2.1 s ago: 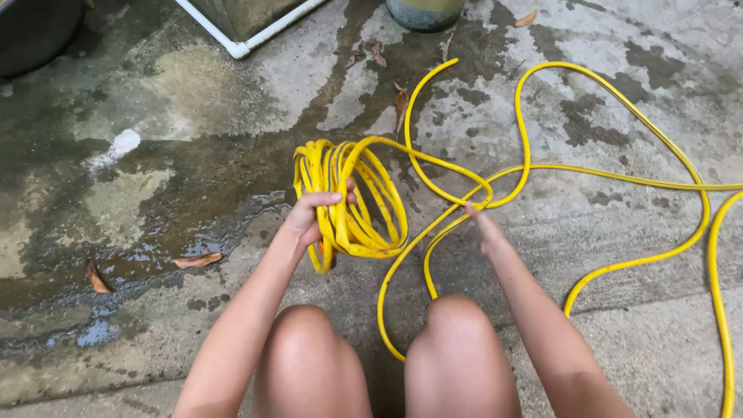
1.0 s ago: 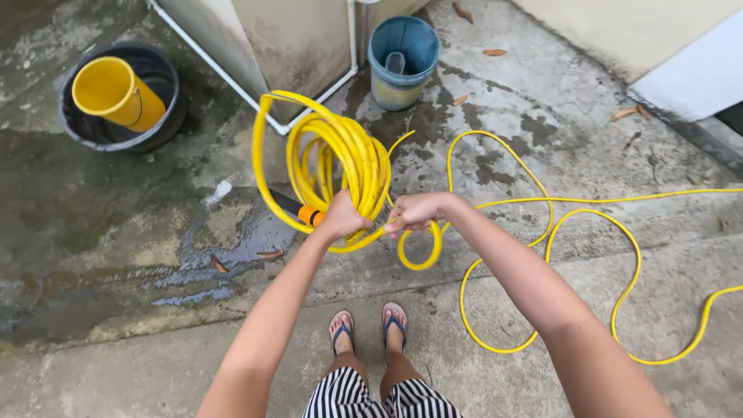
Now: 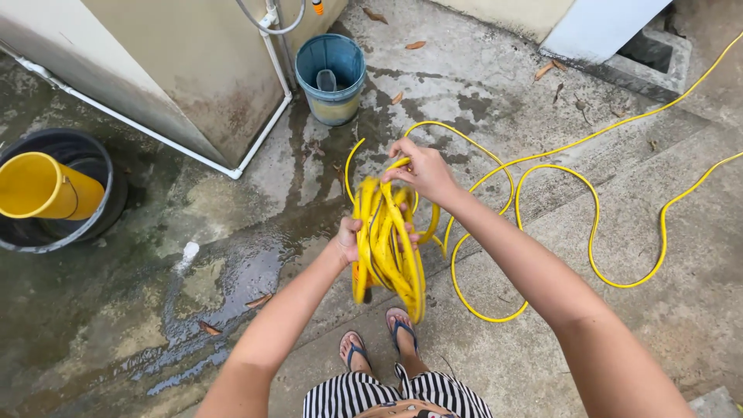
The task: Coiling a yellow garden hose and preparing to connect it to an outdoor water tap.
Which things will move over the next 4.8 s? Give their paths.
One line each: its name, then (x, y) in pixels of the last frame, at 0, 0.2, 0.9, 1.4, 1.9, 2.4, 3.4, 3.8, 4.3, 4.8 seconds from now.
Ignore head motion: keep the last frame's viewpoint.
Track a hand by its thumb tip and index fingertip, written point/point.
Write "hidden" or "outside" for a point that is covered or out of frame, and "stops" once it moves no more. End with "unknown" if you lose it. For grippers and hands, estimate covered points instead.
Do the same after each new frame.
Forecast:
yellow garden hose: (383, 238) (365, 230) (268, 247) (260, 219) (275, 201) (342, 196) (400, 242) (275, 210) (256, 196) (274, 202)
left hand: (359, 223)/(407, 211) (348, 234)/(388, 212) (257, 266)/(293, 271) (188, 260)/(270, 238) (281, 203)/(313, 163) (363, 233)/(384, 209) (392, 238)/(430, 252) (203, 227)/(277, 240) (210, 196)/(246, 172) (230, 210)/(273, 179)
right hand: (385, 172)/(394, 155) (419, 210)/(419, 201) (481, 185)/(495, 195) (437, 235)/(434, 231) (421, 218)/(424, 220) (384, 269)/(386, 288) (453, 276)/(458, 255) (472, 259)/(478, 253) (407, 299)/(406, 286) (467, 260)/(474, 252)

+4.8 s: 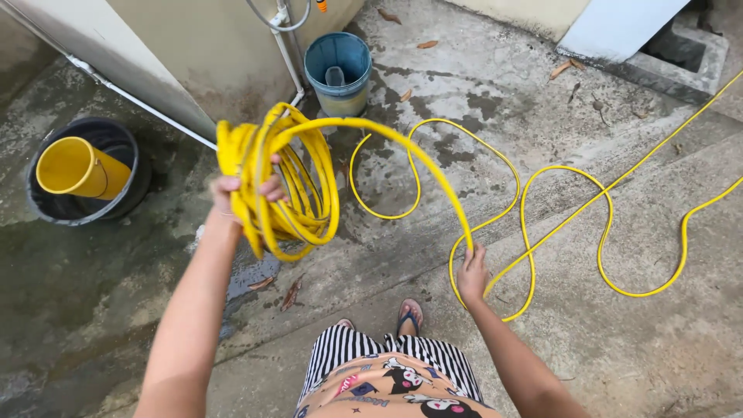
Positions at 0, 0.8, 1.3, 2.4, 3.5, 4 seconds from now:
yellow garden hose: (276, 183) (379, 204) (405, 244) (267, 178) (301, 173) (347, 189)
left hand: (232, 184)/(273, 158) (408, 223)/(424, 218) (397, 224)/(435, 231) (244, 183)/(271, 160) (247, 169)/(280, 133) (359, 192)/(387, 164)
right hand: (466, 251)/(474, 244) (407, 253)/(413, 248) (455, 215)/(471, 203) (435, 308)/(433, 304) (494, 305)/(501, 294) (417, 283)/(420, 277)

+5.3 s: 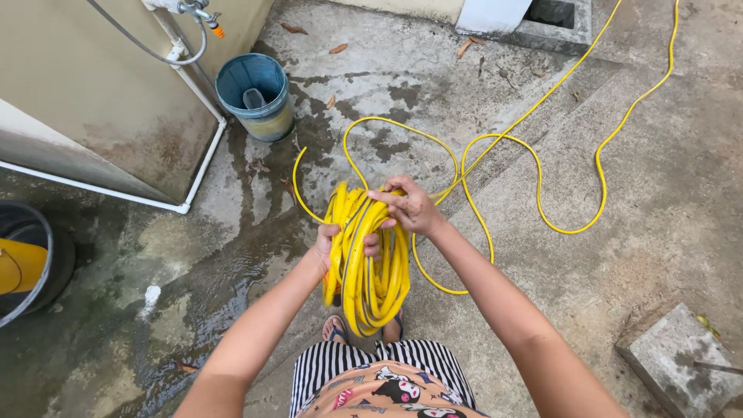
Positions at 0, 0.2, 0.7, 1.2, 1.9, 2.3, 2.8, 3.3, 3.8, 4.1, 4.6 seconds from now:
yellow garden hose: (365, 255) (362, 250) (289, 247) (240, 221) (333, 223) (329, 218) (341, 231) (356, 245) (358, 250) (353, 255) (372, 263)
left hand: (336, 227)/(388, 217) (339, 239)/(388, 222) (166, 277)/(256, 219) (136, 233)/(207, 178) (274, 236)/(313, 187) (279, 224)/(320, 180) (352, 222)/(378, 214) (358, 221)/(387, 228) (380, 229)/(387, 235) (376, 252)/(383, 228) (373, 266)/(382, 241)
right hand: (384, 210)/(372, 194) (389, 230)/(393, 180) (454, 209)/(456, 201) (414, 333)/(417, 329) (443, 270)/(450, 267) (452, 258)/(458, 250) (383, 265)/(381, 250) (382, 242)/(372, 234) (384, 251)/(371, 209) (374, 251)/(364, 209) (394, 267)/(407, 208)

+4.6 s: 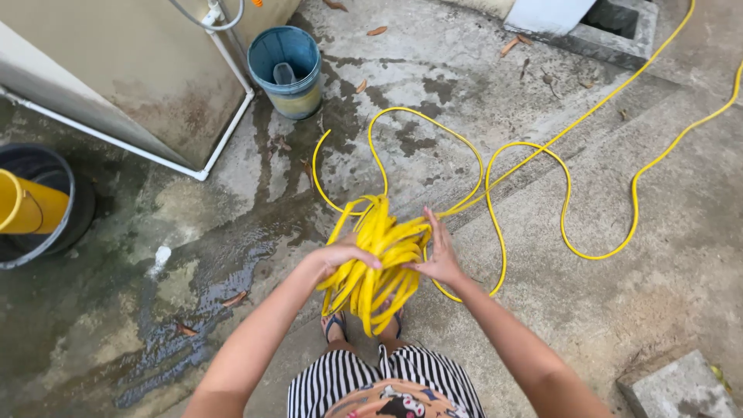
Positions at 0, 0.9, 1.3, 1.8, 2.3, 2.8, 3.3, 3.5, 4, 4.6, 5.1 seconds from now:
yellow garden hose: (377, 261) (337, 246) (310, 237) (320, 243) (325, 248) (324, 240) (321, 236) (315, 238) (311, 242) (310, 240) (312, 246)
left hand: (378, 266)/(391, 240) (296, 243)/(318, 236) (269, 228)/(284, 227) (308, 233)/(301, 209) (296, 235)/(298, 218) (298, 238)/(296, 218) (315, 226)/(310, 222) (355, 234)/(354, 233) (333, 244)/(330, 241) (314, 242)/(318, 247) (309, 218)/(318, 212)
right hand: (399, 269)/(423, 211) (333, 218)/(321, 202) (305, 214)/(295, 202) (317, 222)/(309, 209) (397, 220)/(395, 206) (355, 236)/(360, 239) (357, 213)/(362, 217) (351, 219)/(349, 225) (354, 222)/(345, 217) (359, 230)/(344, 206) (391, 254)/(382, 241)

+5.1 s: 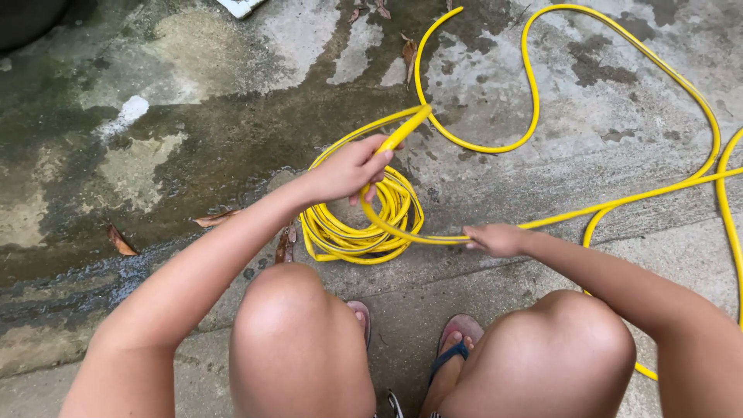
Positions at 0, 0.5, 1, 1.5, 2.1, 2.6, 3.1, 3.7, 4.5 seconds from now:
left hand: (391, 151)/(404, 148) (421, 137)/(428, 106) (395, 217)/(418, 214) (297, 230)/(298, 223) (329, 207)/(319, 181) (343, 202)/(330, 184) (352, 202)/(332, 175) (409, 226)/(421, 193) (416, 209)/(419, 212)
right hand: (470, 254)/(458, 232) (462, 271)/(441, 254) (528, 100)/(515, 91) (376, 95)/(382, 97) (392, 177)/(385, 156) (484, 211)/(490, 209) (430, 216)/(435, 215) (435, 238)/(445, 233) (514, 265)/(501, 255)

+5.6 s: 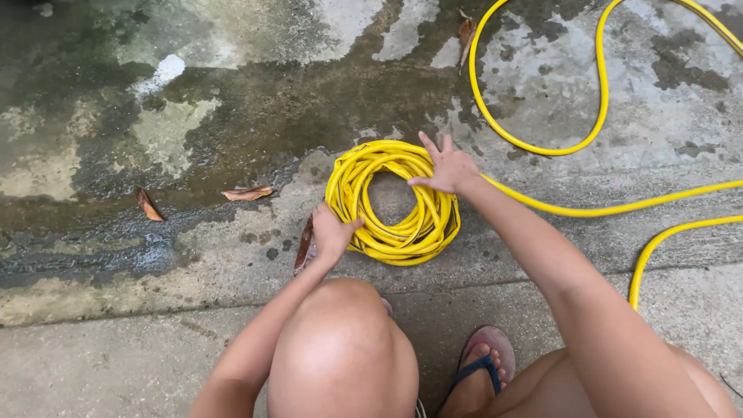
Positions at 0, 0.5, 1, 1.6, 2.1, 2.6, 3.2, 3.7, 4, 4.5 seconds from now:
yellow garden hose: (392, 202) (397, 201) (396, 200) (401, 180) (398, 183) (402, 188) (405, 193) (409, 199) (406, 191) (414, 202)
left hand: (362, 220)/(333, 210) (344, 205)/(352, 203) (353, 202)/(382, 199) (382, 173)/(388, 181) (382, 179)/(390, 180) (358, 164)/(370, 175) (358, 176)/(353, 163) (428, 245)/(431, 223) (450, 222)/(453, 218) (479, 224)/(476, 233)
right hand: (409, 182)/(421, 130) (457, 104)/(451, 95) (469, 81)/(463, 72) (426, 103)/(422, 91) (428, 101)/(424, 90) (432, 111)/(436, 92) (474, 218)/(475, 224) (459, 210)/(459, 209) (458, 182)/(452, 181) (530, 309)/(533, 290)

